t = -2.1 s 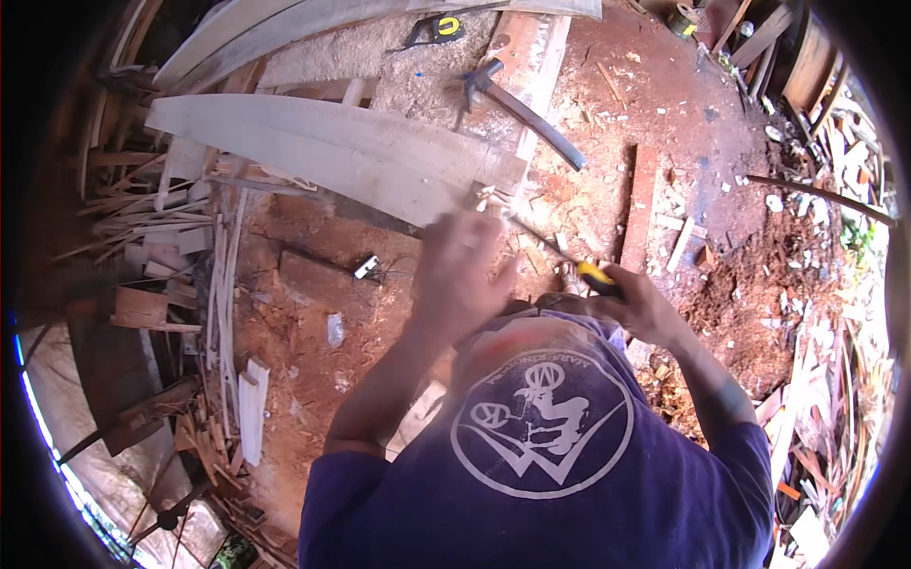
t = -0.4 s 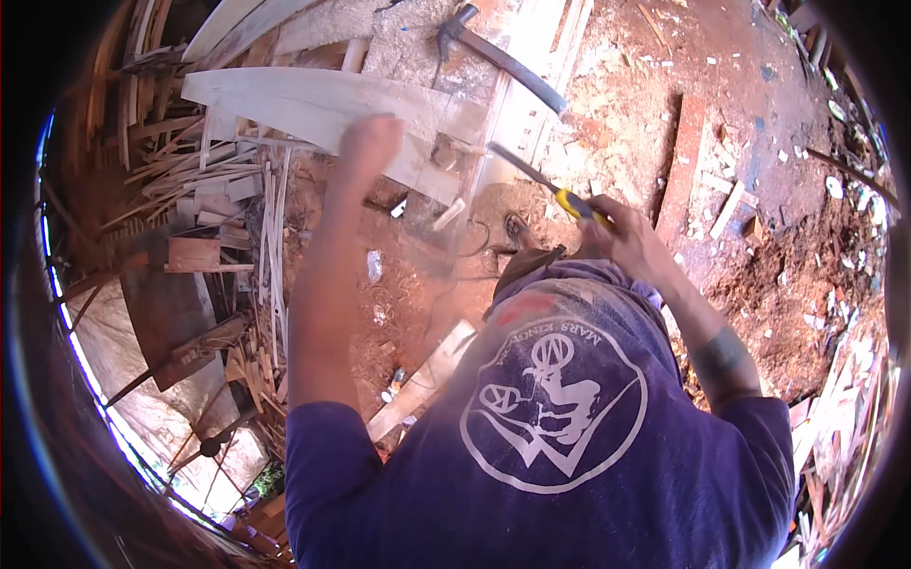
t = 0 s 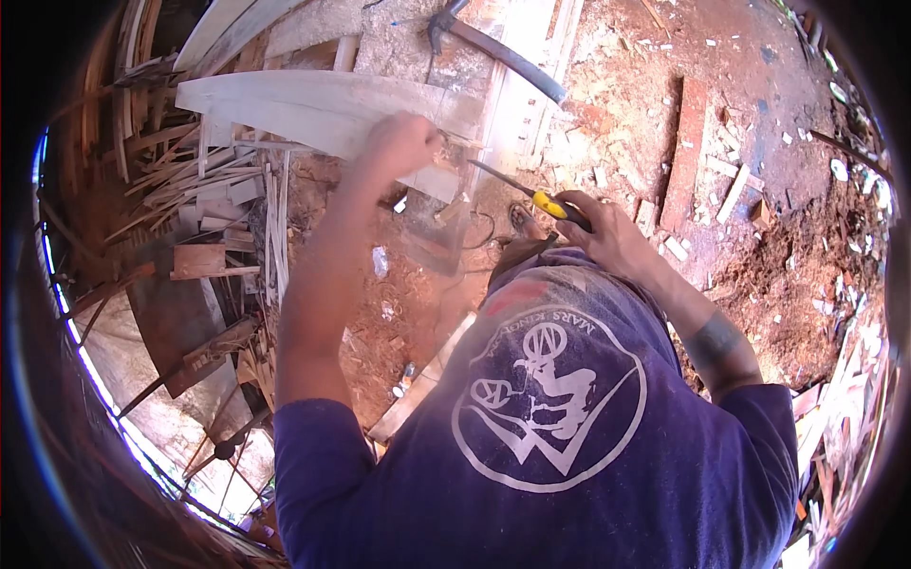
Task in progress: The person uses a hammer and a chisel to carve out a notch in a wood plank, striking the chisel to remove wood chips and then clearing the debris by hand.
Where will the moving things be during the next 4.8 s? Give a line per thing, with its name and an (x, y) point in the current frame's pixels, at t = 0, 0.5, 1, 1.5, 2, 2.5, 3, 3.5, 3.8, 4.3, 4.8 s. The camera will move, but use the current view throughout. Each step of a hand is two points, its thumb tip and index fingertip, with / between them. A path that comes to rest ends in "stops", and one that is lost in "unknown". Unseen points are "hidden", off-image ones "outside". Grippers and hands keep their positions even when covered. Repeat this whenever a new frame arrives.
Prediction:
yellow and black handled chisel: (535, 196) (507, 194) (506, 195) (509, 198) (497, 186) (586, 199) (603, 199) (521, 208) (523, 203) (524, 197) (533, 205)
left hand: (447, 138)/(415, 141) (443, 142)/(429, 139) (440, 135)/(426, 135) (442, 134)/(432, 131) (440, 129)/(431, 128) (475, 185)/(472, 184) (588, 234)/(590, 223) (506, 194)/(521, 197) (508, 191)/(524, 194) (510, 188)/(524, 189) (518, 187)/(537, 192)
right hand: (565, 224)/(563, 198) (535, 219)/(522, 189) (529, 215)/(517, 189) (534, 216)/(521, 190) (520, 208)/(510, 180) (604, 219)/(601, 198) (625, 221)/(621, 192) (551, 236)/(538, 203) (551, 233)/(541, 200) (555, 224)/(541, 194) (617, 201)/(617, 153)

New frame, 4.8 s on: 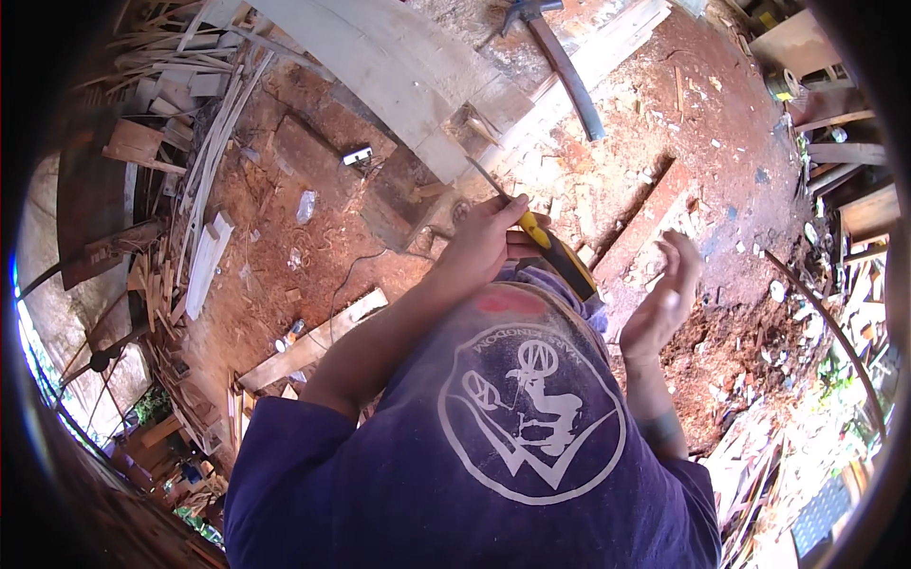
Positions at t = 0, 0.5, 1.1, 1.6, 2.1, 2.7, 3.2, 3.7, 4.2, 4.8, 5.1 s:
yellow and black handled chisel: (528, 222) (515, 207) (527, 211) (511, 193) (523, 202) (516, 193) (507, 193) (507, 192) (515, 199) (511, 187) (515, 190)
left hand: (523, 200)/(537, 211) (515, 186)/(527, 198) (527, 193)/(537, 203) (513, 179)/(526, 189) (523, 186)/(535, 194) (515, 179)/(527, 187) (507, 174)/(518, 183) (497, 174)/(511, 183) (506, 180)/(517, 188) (503, 171)/(514, 178) (504, 168)/(514, 174)
right hand: (631, 261)/(648, 220) (556, 244)/(570, 207) (552, 255)/(540, 214) (538, 243)/(530, 203) (553, 247)/(540, 205) (540, 238)/(530, 196) (537, 235)/(527, 199) (532, 232)/(523, 198) (541, 237)/(532, 201) (541, 229)/(529, 189) (544, 230)/(530, 187)

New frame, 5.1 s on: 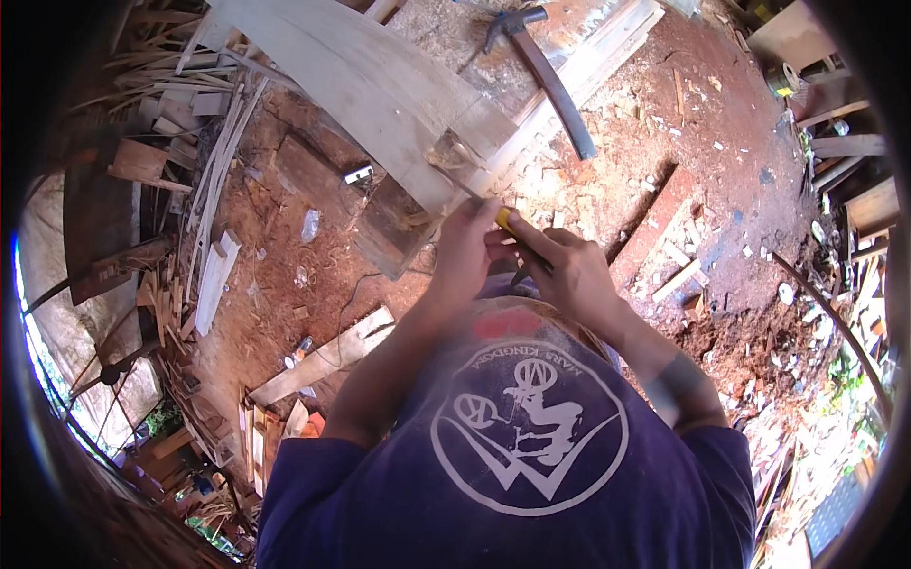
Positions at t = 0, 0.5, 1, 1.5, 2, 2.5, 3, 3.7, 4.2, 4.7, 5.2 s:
yellow and black handled chisel: (500, 216) (487, 198) (494, 205) (505, 225) (487, 214) (502, 218) (476, 207) (477, 207) (474, 206) (584, 248) (556, 217)
left hand: (488, 193)/(499, 198) (486, 191)/(498, 194) (481, 187)/(494, 189) (499, 205)/(508, 214) (479, 195)/(491, 201) (494, 197)/(504, 207) (468, 185)/(478, 190) (470, 191)/(480, 196) (471, 190)/(485, 198) (503, 193)/(509, 189) (479, 154)/(492, 161)
right hand: (530, 257)/(513, 214) (527, 247)/(510, 210) (521, 244)/(507, 207) (539, 261)/(527, 222) (512, 255)/(502, 214) (526, 259)/(521, 216) (504, 250)/(493, 216) (502, 250)/(493, 216) (503, 242)/(494, 208) (582, 301)/(588, 282) (576, 264)/(582, 240)

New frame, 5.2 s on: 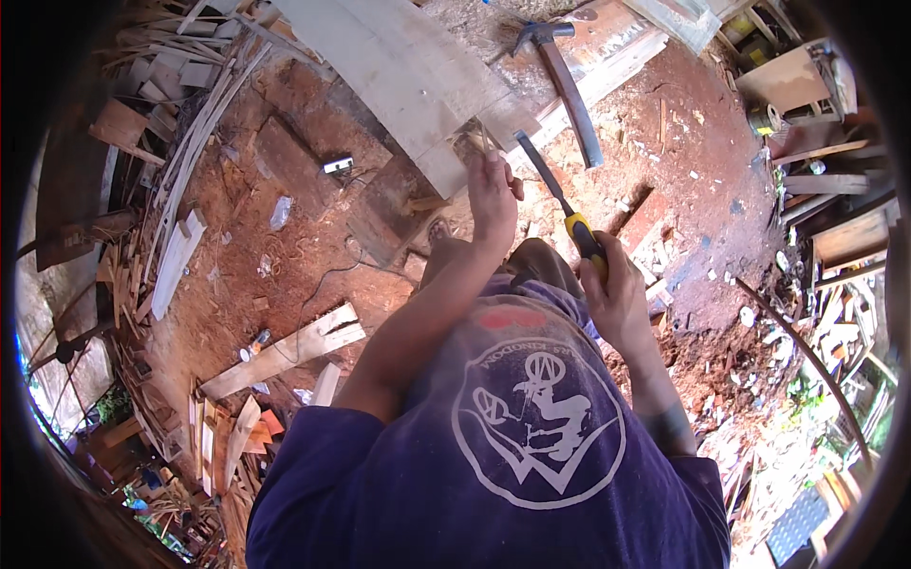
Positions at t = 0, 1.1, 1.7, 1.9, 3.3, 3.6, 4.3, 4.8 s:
yellow and black handled chisel: (571, 216) (529, 197) (542, 213) (534, 198) (512, 191) (475, 213) (398, 232) (395, 192)
claw hammer: (567, 88) (567, 88) (567, 88) (567, 88) (567, 88) (567, 88) (573, 71) (536, 327)
left hand: (498, 150)/(507, 159) (527, 183)/(538, 205) (538, 187)/(547, 211) (532, 175)/(549, 203) (511, 245)/(537, 213) (466, 266)/(495, 249) (399, 245)/(407, 240) (385, 196)/(391, 192)
right hand: (586, 261)/(592, 240) (542, 245)/(546, 198) (555, 244)/(554, 199) (550, 246)/(554, 201) (531, 255)/(547, 226) (470, 275)/(480, 271) (561, 70)/(584, 76) (534, 296)/(524, 303)

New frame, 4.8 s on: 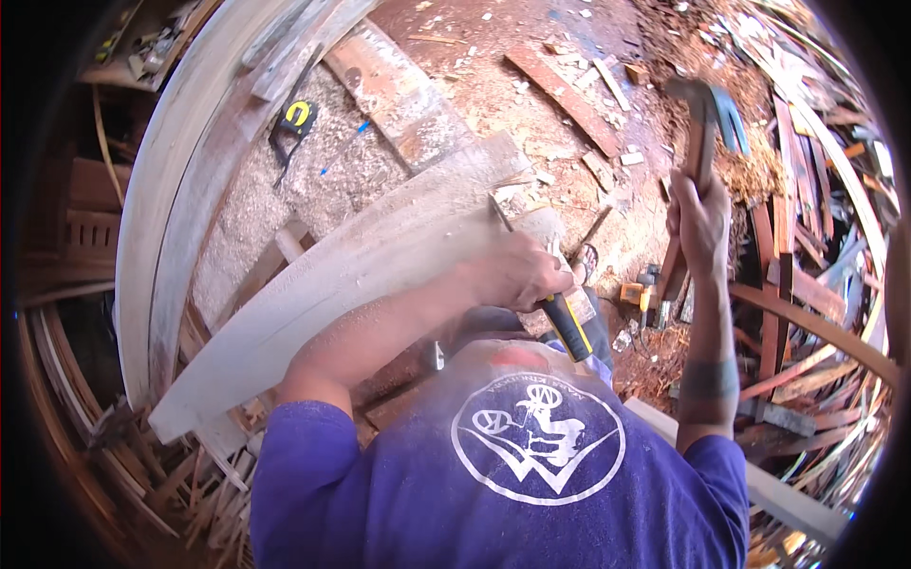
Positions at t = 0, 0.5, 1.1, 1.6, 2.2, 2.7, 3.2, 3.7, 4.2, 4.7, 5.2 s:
yellow and black handled chisel: (542, 284) (538, 276) (532, 271) (528, 271) (527, 269) (496, 158) (473, 209) (413, 112) (457, 205) (441, 123) (461, 289)
claw hammer: (695, 178) (649, 364) (620, 423) (606, 425) (613, 374) (656, 349) (655, 365) (658, 352) (698, 285) (748, 275) (666, 160)
left hand: (544, 295)/(542, 288) (536, 283)/(542, 275) (540, 275)/(539, 267) (531, 276)/(534, 273) (537, 273)/(542, 273) (517, 174)/(516, 162) (478, 201)/(489, 193) (409, 120)/(432, 98) (478, 214)/(464, 204) (493, 116)/(476, 133) (486, 268)/(468, 274)
right hand: (673, 173)/(674, 183) (620, 372)/(630, 360) (601, 380)/(603, 381) (590, 377)/(588, 385) (597, 367)/(602, 369) (637, 344)/(647, 337) (641, 353)/(639, 361) (645, 346)/(645, 353) (687, 286)/(689, 290) (736, 270)/(736, 274) (670, 172)/(666, 156)

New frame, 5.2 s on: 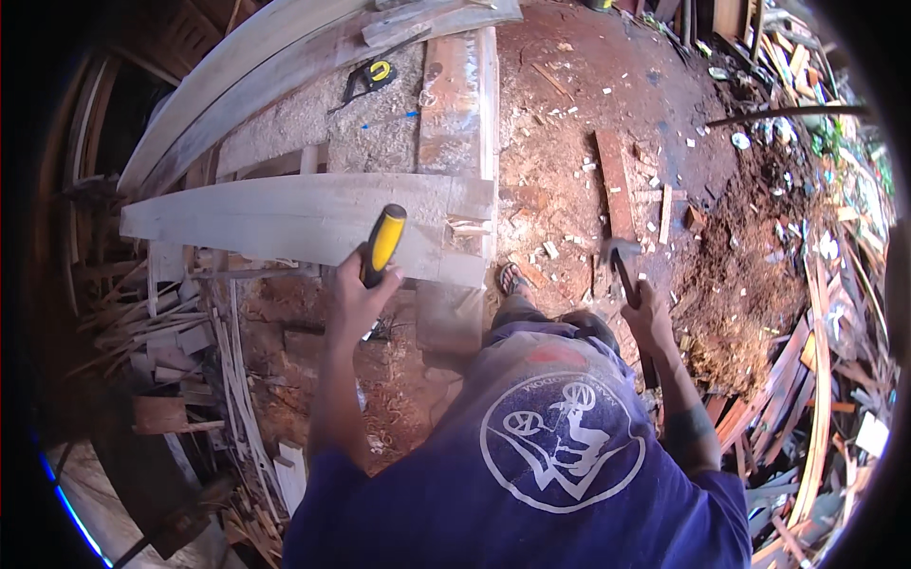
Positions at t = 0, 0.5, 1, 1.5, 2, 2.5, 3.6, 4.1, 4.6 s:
yellow and black handled chisel: (374, 270) (484, 327) (573, 239) (565, 238) (553, 240) (551, 237) (541, 237) stops
claw hammer: (632, 296) (440, 96) (462, 88) stops
left hand: (399, 268)/(388, 264) (500, 331)/(489, 309) (573, 267)/(557, 258) (531, 234)/(539, 232) (517, 236)/(522, 225) (520, 223)/(536, 223) (517, 224)/(531, 225) (510, 224)/(534, 231) (505, 222)/(532, 230)
right hand: (626, 306)/(634, 292) (445, 123)/(440, 113) (610, 257)/(590, 236) (602, 254)/(579, 232) (594, 257)/(567, 230) (596, 257)/(567, 229) (595, 261)/(563, 237) (587, 262)/(557, 237) (587, 258)/(553, 234)

